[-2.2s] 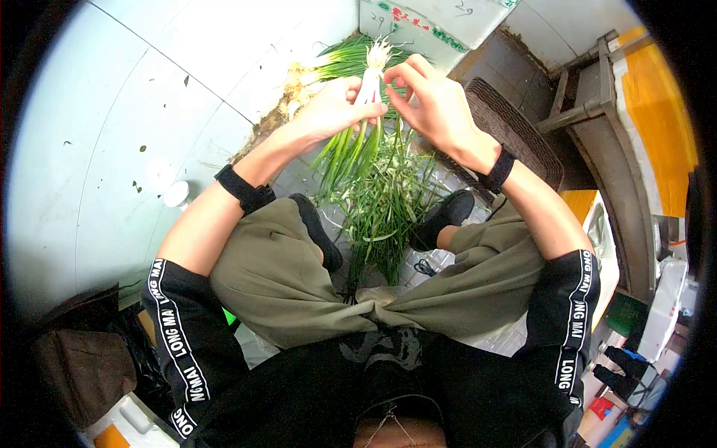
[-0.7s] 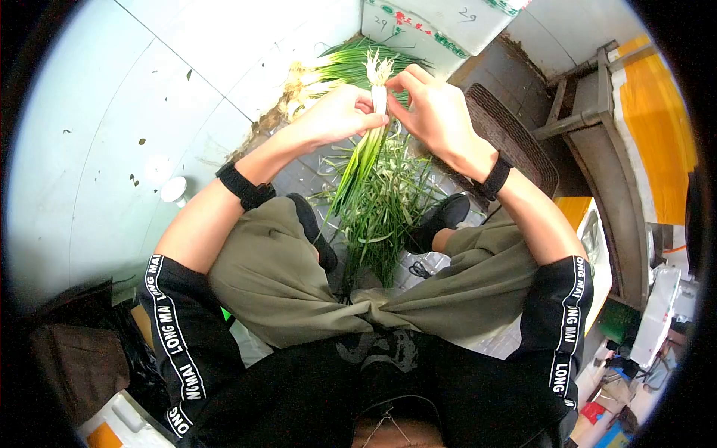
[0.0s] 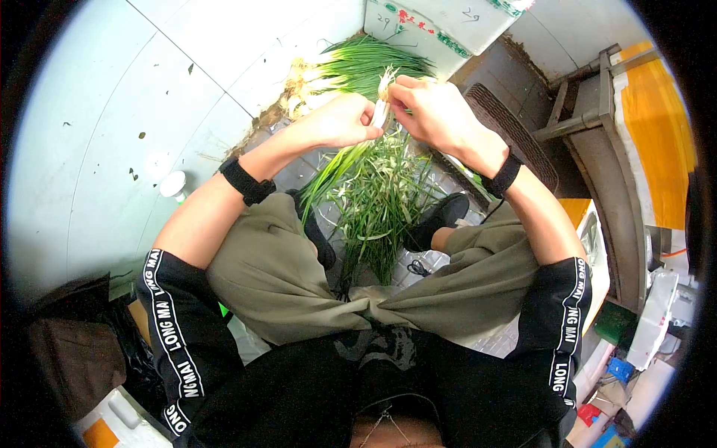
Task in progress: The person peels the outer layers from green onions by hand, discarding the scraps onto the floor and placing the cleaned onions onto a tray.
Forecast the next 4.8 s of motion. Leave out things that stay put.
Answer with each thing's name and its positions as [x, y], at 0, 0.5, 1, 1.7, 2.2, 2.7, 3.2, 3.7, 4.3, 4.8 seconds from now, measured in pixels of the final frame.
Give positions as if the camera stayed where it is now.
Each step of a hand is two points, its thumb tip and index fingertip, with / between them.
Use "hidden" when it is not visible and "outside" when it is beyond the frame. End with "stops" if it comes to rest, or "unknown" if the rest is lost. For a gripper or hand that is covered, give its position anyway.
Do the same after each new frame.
bunch of green onions: [361, 143] [365, 128] [376, 114] [374, 109] [386, 105] [390, 102] [387, 101] [395, 88] [399, 86] [390, 85]
left hand: [378, 132]/[372, 128] [384, 105]/[381, 105] [393, 95]/[389, 97] [380, 97]/[376, 96] [397, 90]/[389, 78] [390, 80]/[391, 56] [389, 77]/[388, 65] [394, 106]/[388, 73] [392, 100]/[398, 84] [389, 91]/[390, 77]
right hand: [396, 104]/[403, 98] [405, 84]/[415, 81] [420, 62]/[427, 56] [429, 146]/[433, 142] [381, 121]/[400, 85] [399, 104]/[391, 73] [389, 93]/[394, 68] [402, 80]/[401, 71] [413, 69]/[410, 57] [406, 77]/[413, 67]

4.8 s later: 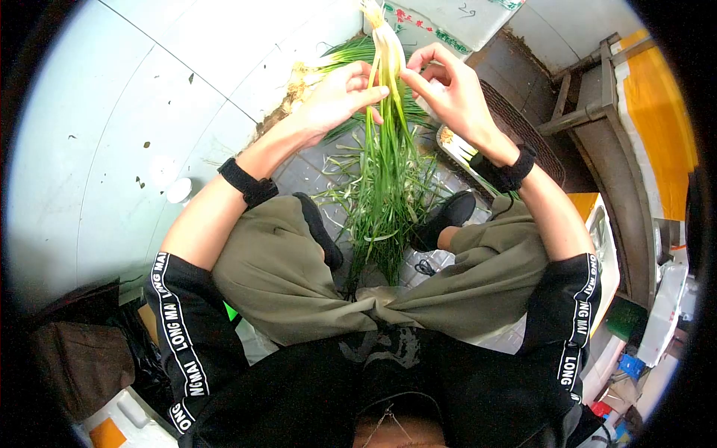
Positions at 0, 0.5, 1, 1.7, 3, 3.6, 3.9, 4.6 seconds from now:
left hand: [387, 90]/[388, 76] [388, 85]/[380, 70] [398, 111]/[392, 92] [401, 108]/[383, 89] [377, 95]/[391, 89] [392, 110]/[397, 94] [389, 97]/[395, 85] [376, 71]/[384, 72]
right hand: [403, 75]/[410, 64] [403, 84]/[407, 80] [407, 69]/[413, 62] [400, 80]/[406, 73] [397, 97]/[404, 81] [405, 88]/[409, 82] [402, 89]/[408, 85] [394, 121]/[399, 114]

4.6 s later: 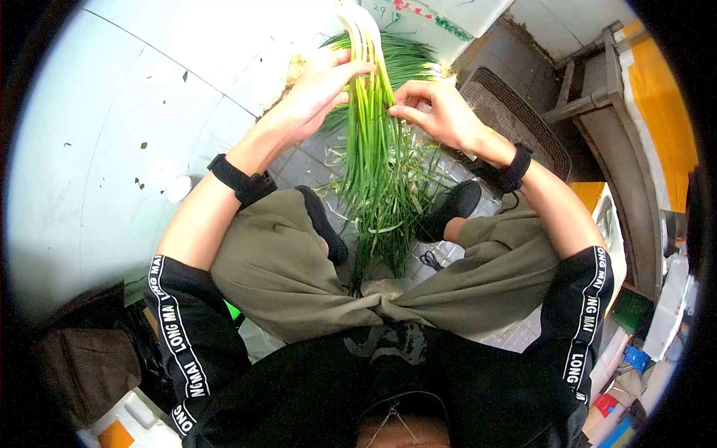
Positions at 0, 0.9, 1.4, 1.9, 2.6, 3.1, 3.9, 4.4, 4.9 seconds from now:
bunch of green onions: [369, 72] [364, 83] [359, 81] [358, 77] [347, 73] [336, 72] [334, 70] [332, 69] [350, 76]
left hand: [370, 59]/[379, 60] [386, 78]/[377, 65] [386, 81]/[371, 64] [379, 74]/[369, 62] [373, 67]/[361, 58] [360, 59]/[351, 54] [358, 60]/[348, 55] [358, 56]/[346, 52] [378, 71]/[368, 70]
right hand: [391, 110]/[398, 103] [390, 109]/[394, 102] [394, 104]/[396, 88] [391, 108]/[400, 94] [395, 105]/[401, 105] [428, 128]/[435, 120] [425, 127]/[419, 114] [432, 121]/[428, 113] [389, 110]/[395, 98]

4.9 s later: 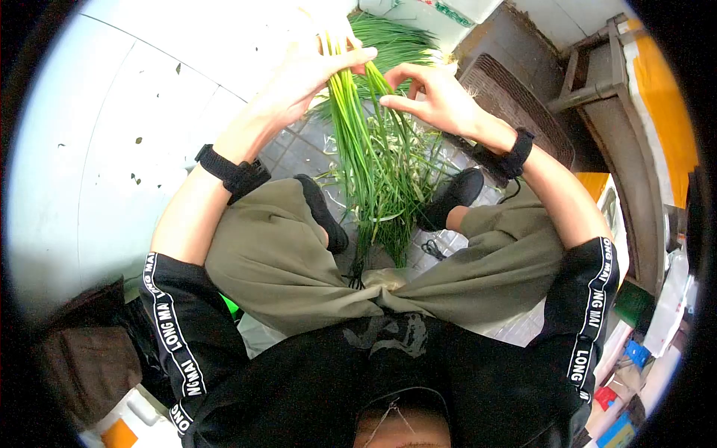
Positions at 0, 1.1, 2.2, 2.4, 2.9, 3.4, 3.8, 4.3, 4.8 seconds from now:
bunch of green onions: [343, 60] [359, 65] [362, 76] [360, 78] [370, 77] [362, 89] [359, 81] [358, 60] [363, 69]
left hand: [373, 54]/[362, 54] [374, 56]/[371, 38] [375, 91]/[377, 75] [374, 88]/[375, 77] [380, 107]/[373, 89] [370, 108]/[371, 93] [381, 97]/[383, 80] [354, 44]/[377, 18] [362, 33]/[388, 18]
right hand: [385, 95]/[392, 82] [388, 77]/[396, 72] [385, 68]/[391, 61] [384, 98]/[389, 78] [394, 33]/[396, 26] outside [410, 102]/[410, 83] [387, 97]/[398, 60] [369, 108]/[379, 85]

